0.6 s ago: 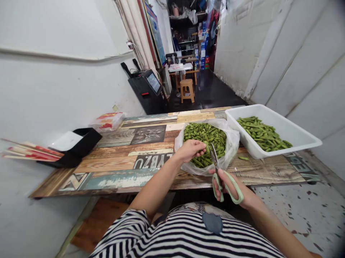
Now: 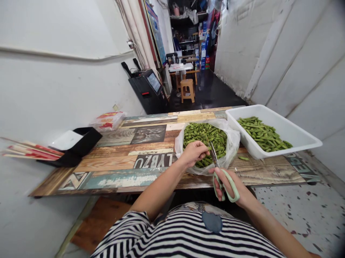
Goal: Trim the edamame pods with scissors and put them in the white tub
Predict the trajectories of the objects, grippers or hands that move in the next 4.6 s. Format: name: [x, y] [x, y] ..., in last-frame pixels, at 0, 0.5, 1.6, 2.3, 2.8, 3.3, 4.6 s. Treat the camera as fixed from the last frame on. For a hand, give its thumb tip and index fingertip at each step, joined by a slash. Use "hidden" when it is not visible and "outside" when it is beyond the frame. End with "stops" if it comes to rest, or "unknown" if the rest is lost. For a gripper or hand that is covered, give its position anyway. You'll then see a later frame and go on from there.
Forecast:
small handful of green edamame pods: [206, 150] [197, 153] [203, 154] [206, 150] [184, 146] [205, 155] [204, 152]
left hand: [209, 149]/[205, 149] [198, 151]/[199, 148] [204, 154]/[206, 154] [209, 152]/[206, 150] [194, 141]/[190, 143] [212, 159]/[208, 159] [209, 153]/[208, 154]
right hand: [214, 167]/[209, 172] [221, 168]/[216, 171] [214, 176]/[213, 180] [216, 168]/[212, 174] [218, 169]/[214, 173] [220, 170]/[216, 174] [216, 173]/[212, 174]

